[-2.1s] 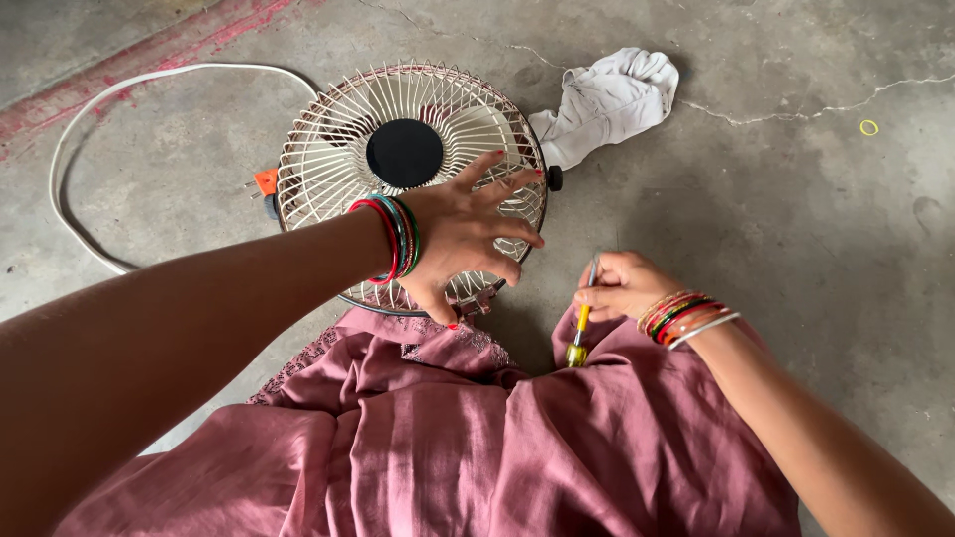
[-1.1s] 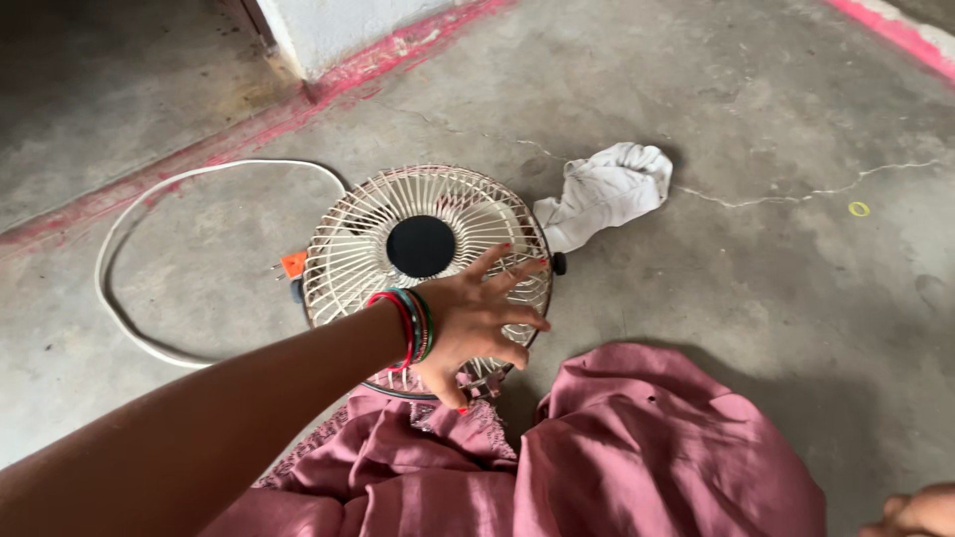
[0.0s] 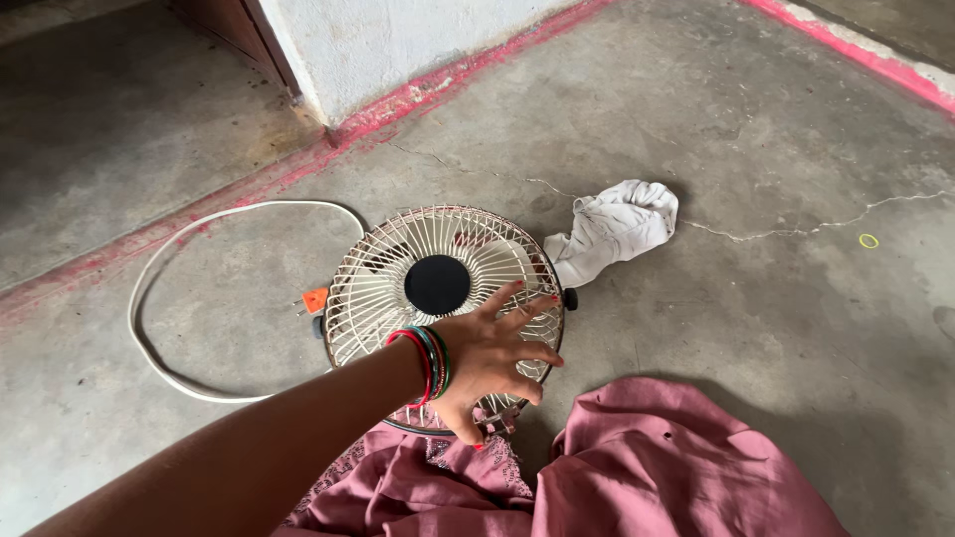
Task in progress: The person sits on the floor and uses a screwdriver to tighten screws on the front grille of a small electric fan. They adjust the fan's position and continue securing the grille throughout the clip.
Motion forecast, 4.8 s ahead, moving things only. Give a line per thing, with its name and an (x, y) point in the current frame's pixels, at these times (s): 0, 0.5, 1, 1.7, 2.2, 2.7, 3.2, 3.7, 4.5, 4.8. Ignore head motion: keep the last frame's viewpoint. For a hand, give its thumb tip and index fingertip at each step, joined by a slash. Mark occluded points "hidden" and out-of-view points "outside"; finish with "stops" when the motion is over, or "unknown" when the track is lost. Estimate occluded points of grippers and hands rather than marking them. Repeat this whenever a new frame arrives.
yellow screwdriver: hidden (846, 491) (613, 332) (616, 319) (645, 287) (649, 290) (662, 296) (666, 297) stops
right hand: (590, 522)/(567, 471) (742, 372)/(725, 346) (602, 310)/(617, 310) (609, 301)/(611, 298) (653, 264)/(610, 268) (668, 271)/(625, 294) (678, 274)/(649, 288) (685, 271)/(643, 279) (675, 274)/(649, 281) (692, 266)/(655, 275)

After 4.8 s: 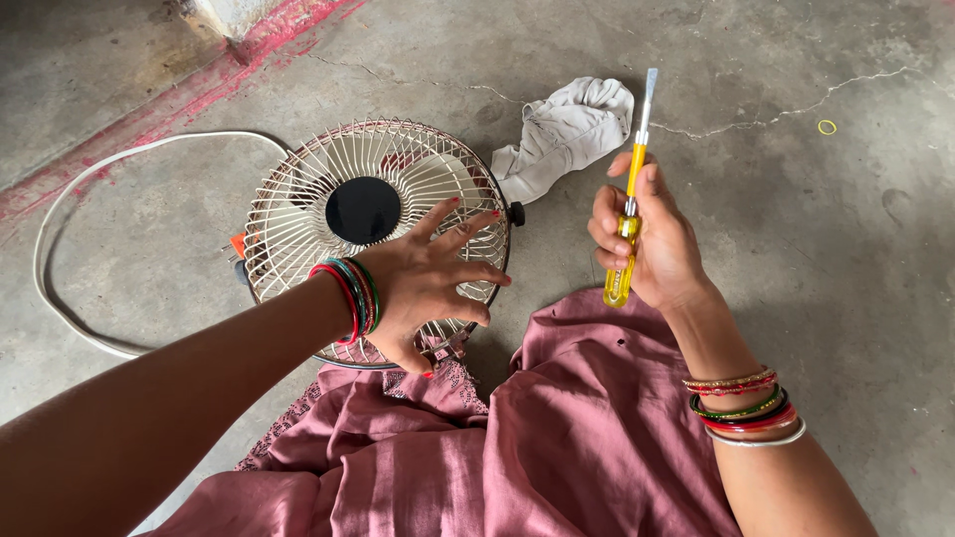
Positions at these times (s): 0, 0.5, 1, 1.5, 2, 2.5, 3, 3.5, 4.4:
small white electric fan: (373, 237) (373, 237) (375, 238) (375, 241) (389, 260) (398, 263) (405, 258) (399, 259) (397, 245)
yellow screwdriver: (631, 200) (638, 211) (621, 241) (600, 309) (565, 352) (545, 369) (545, 370) (534, 374) (533, 369)
left hand: (418, 375)/(488, 323) (417, 376)/(487, 325) (416, 376)/(484, 324) (414, 382)/(486, 329) (398, 409)/(472, 362) (397, 414)/(477, 368) (403, 406)/(475, 364) (401, 405)/(472, 364) (392, 402)/(470, 364)
right hand: (653, 167)/(613, 182) (664, 171)/(626, 188) (610, 201)/(599, 206) (600, 321)/(583, 302) (579, 369)/(566, 338) (567, 383)/(551, 359) (564, 385)/(547, 361) (554, 393)/(547, 365) (544, 383)/(531, 372)

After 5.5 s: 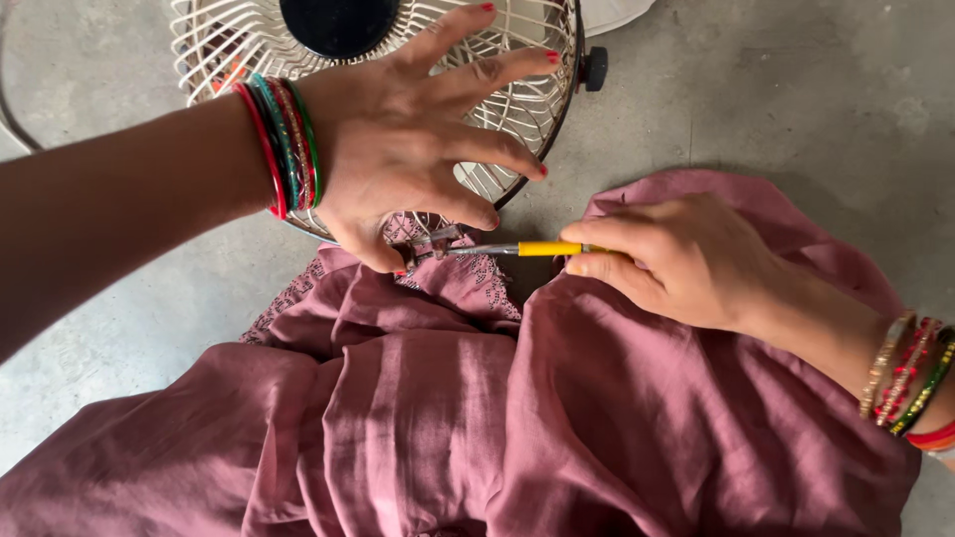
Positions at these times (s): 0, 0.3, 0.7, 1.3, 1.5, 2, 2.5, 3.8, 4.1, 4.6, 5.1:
small white electric fan: (373, 60) (365, 64) (364, 59) (366, 58) (365, 58) (366, 59) (383, 61) (375, 48) (379, 46) (362, 47) (368, 41)
yellow screwdriver: (561, 249) (557, 256) (569, 216) (570, 223) (572, 229) (575, 225) (559, 240) (583, 218) (596, 198) (601, 219) (631, 185)
left hand: (382, 271)/(478, 232) (388, 273)/(481, 226) (393, 262)/(483, 220) (393, 266)/(481, 219) (399, 267)/(491, 220) (393, 260)/(489, 213) (386, 272)/(481, 234) (413, 242)/(501, 199) (429, 235)/(521, 186) (446, 240)/(531, 168) (455, 227)/(543, 159)
right hand: (582, 269)/(570, 238) (564, 275)/(567, 265) (592, 235)/(586, 195) (590, 232)/(591, 204) (585, 240)/(590, 232) (593, 247)/(601, 208) (575, 252)/(573, 238) (576, 248)/(606, 219) (603, 222)/(619, 193) (581, 250)/(593, 229) (643, 199)/(657, 177)

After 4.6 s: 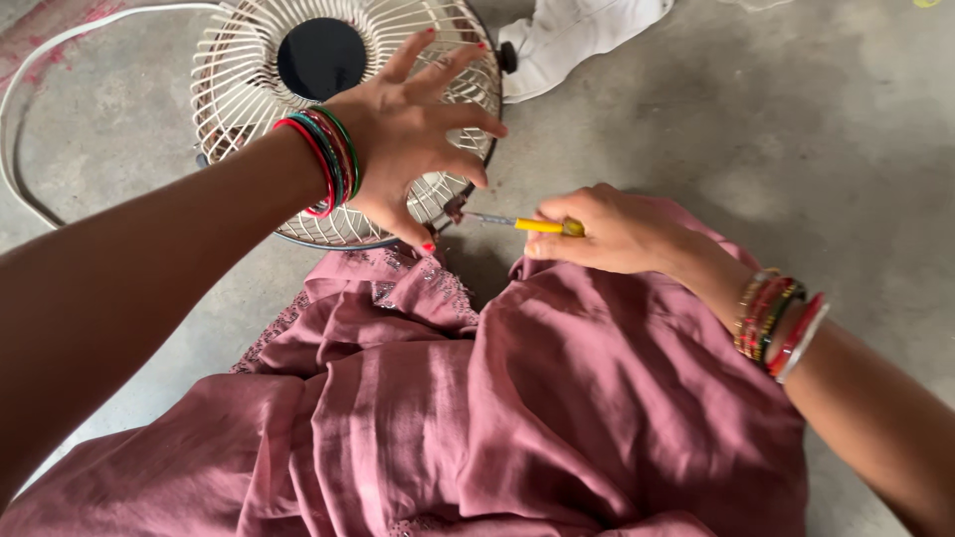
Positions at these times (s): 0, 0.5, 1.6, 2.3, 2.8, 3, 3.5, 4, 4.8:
yellow screwdriver: (543, 227) (561, 199) (547, 189) (546, 210) (542, 215) (559, 204) (650, 138) (640, 158) (668, 181)
left hand: (416, 249)/(481, 187) (423, 238)/(491, 179) (420, 245)/(493, 184) (412, 244)/(484, 185) (421, 242)/(487, 184) (444, 227)/(500, 160) (475, 208)/(516, 123) (476, 207)/(520, 123) (508, 146)/(515, 57)
right hand: (529, 251)/(539, 237) (571, 204)/(578, 186) (567, 203)/(573, 179) (548, 223)/(566, 203) (550, 219)/(556, 221) (570, 203)/(574, 209) (640, 143)/(652, 133) (633, 158)/(645, 140) (506, 151)/(514, 85)

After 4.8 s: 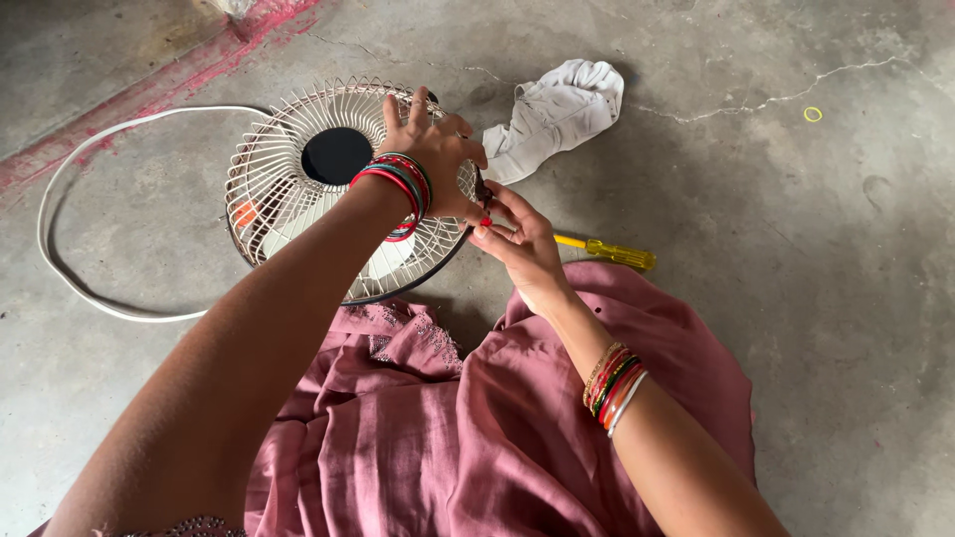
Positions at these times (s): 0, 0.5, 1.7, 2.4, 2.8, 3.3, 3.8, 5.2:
small white electric fan: (351, 188) (353, 187) (359, 190) (359, 190) (231, 190) (86, 222) (144, 169) (382, 190)
left hand: (477, 227)/(481, 166) (478, 214)/(485, 176) (253, 237)/(252, 230) (223, 224)/(251, 210) (163, 250)/(212, 217) (127, 292)/(156, 244) (67, 280)/(188, 228) (240, 231)/(251, 201)
right hand: (476, 230)/(481, 184) (480, 227)/(487, 185) (492, 207)/(492, 176) (486, 200)/(484, 166) (277, 173)/(255, 127) outside (88, 34)/outside (528, 160)/(521, 140)

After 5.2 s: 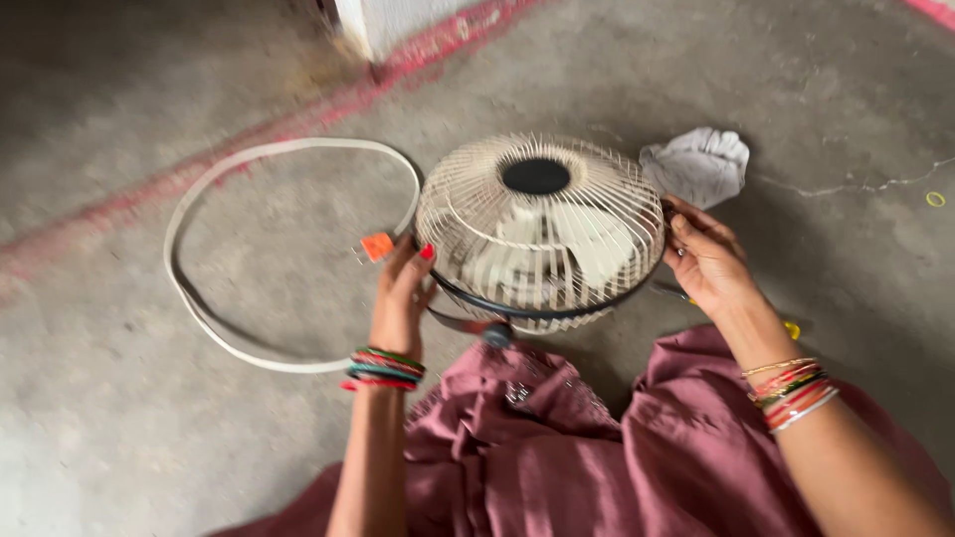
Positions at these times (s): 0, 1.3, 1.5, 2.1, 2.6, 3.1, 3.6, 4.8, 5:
small white electric fan: (540, 231) (532, 209) (524, 216) (528, 217) (523, 239) (537, 272) (543, 271) (530, 219) (536, 221)
white power cord with orange plug: (182, 206) (212, 236) (222, 255) (198, 393) (575, 57) (557, 160) (577, 202) (319, 315) (358, 397)
left hand: (419, 257)/(410, 230) (437, 354)/(431, 357) (441, 352)/(440, 371) (229, 424)/(229, 443) outside (552, 127)/(543, 130) (511, 185)/(517, 187) (456, 372)/(435, 378) (585, 409)/(567, 392)
right hand: (677, 217)/(666, 198) (654, 216)/(646, 205) (649, 218)/(643, 210) (655, 210)/(644, 203) (654, 232)/(642, 211) (674, 220)/(645, 204) (684, 212)/(649, 198) (654, 227)/(647, 211) (662, 220)/(656, 208)

